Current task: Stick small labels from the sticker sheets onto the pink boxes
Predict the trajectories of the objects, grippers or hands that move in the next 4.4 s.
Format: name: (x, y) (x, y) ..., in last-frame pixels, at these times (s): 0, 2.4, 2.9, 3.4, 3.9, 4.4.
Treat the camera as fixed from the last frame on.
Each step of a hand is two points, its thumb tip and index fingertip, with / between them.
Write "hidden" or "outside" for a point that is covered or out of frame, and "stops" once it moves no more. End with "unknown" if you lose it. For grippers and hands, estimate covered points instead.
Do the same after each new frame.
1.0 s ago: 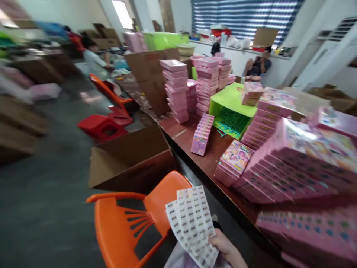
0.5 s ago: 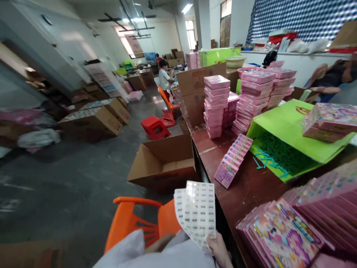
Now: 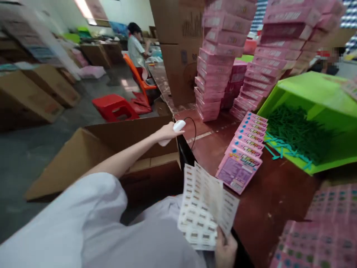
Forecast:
white sticker sheet: (216, 199) (267, 201) (271, 201) (245, 204) (229, 194) (214, 169)
white sticker sheet: (195, 212) (248, 190) (250, 194) (262, 206) stops
right hand: (214, 226)/(211, 224) (259, 219)/(278, 222) (269, 231)/(281, 224) outside/(269, 258) (250, 229)/(246, 224) (223, 188)/(226, 187)

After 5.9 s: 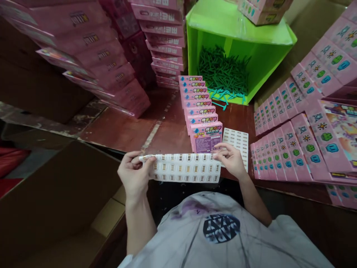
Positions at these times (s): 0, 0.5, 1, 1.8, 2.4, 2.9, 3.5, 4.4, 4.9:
white sticker sheet: (184, 167) (184, 165) (178, 179) (182, 169) (189, 167) (189, 163) (186, 158) (188, 156) (183, 147)
left hand: (155, 157)/(141, 156) (159, 157)/(158, 155) (150, 164)/(150, 162) (155, 157)/(154, 155) (166, 160)/(161, 156) (166, 156)/(160, 152) (163, 151)/(151, 146) (163, 147)/(153, 143) (166, 144)/(154, 140)
right hand: (212, 156)/(213, 151) (206, 148)/(208, 149) (205, 126)/(206, 125) (199, 153)/(198, 154) (204, 116)/(203, 116) (200, 140)/(193, 139) (201, 144)/(202, 145) (194, 125)/(191, 124) (192, 134)/(196, 132)

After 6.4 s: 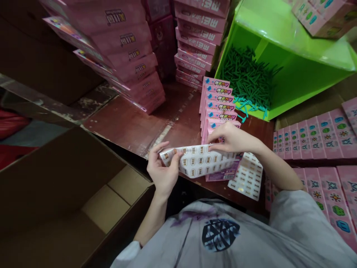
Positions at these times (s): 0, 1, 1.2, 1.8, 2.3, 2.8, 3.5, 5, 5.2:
white sticker sheet: (200, 160) (204, 161) (207, 162) (209, 149) (204, 154) (201, 155) (205, 152) (211, 157) (211, 157)
left hand: (180, 150)/(168, 143) (183, 148)/(170, 139) (183, 146)/(167, 136) (185, 139)/(169, 127) (188, 141)/(173, 131) (179, 144)/(163, 134) (187, 140)/(171, 129) (192, 145)/(179, 134) (189, 141)/(175, 132)
right hand: (209, 148)/(207, 146) (215, 142)/(217, 147) (224, 102)/(224, 105) (210, 127)/(206, 123) (209, 136)/(207, 139) (223, 93)/(224, 91) (196, 140)/(196, 139) (203, 146)/(206, 144) (202, 137)/(204, 141)

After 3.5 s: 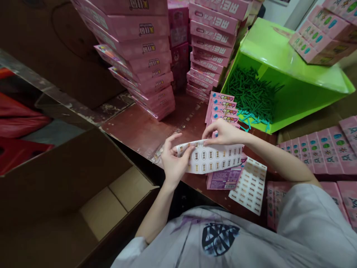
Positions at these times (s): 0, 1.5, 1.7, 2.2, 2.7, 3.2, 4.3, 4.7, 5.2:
white sticker sheet: (209, 157) (215, 163) (215, 162) (207, 163) (209, 158) (211, 156) (176, 145) stops
row of small pink boxes: (224, 134) (224, 134) (224, 134) (224, 134) (224, 134) (224, 134) (224, 134) (224, 134) (225, 144)
left hand: (194, 145)/(181, 135) (199, 150)/(188, 140) (196, 147)/(183, 138) (187, 148)/(175, 140) (192, 148)/(181, 139) (194, 144)/(185, 137) (160, 148)/(149, 148) (162, 148)/(152, 148) (224, 178)/(207, 160)
right hand: (202, 146)/(202, 145) (208, 152)/(211, 150) (208, 144)/(210, 147) (225, 101)/(227, 98) (199, 136)/(197, 133) (199, 147)/(199, 145) (225, 95)/(228, 91) (223, 98)/(227, 87) (234, 89)/(230, 100)

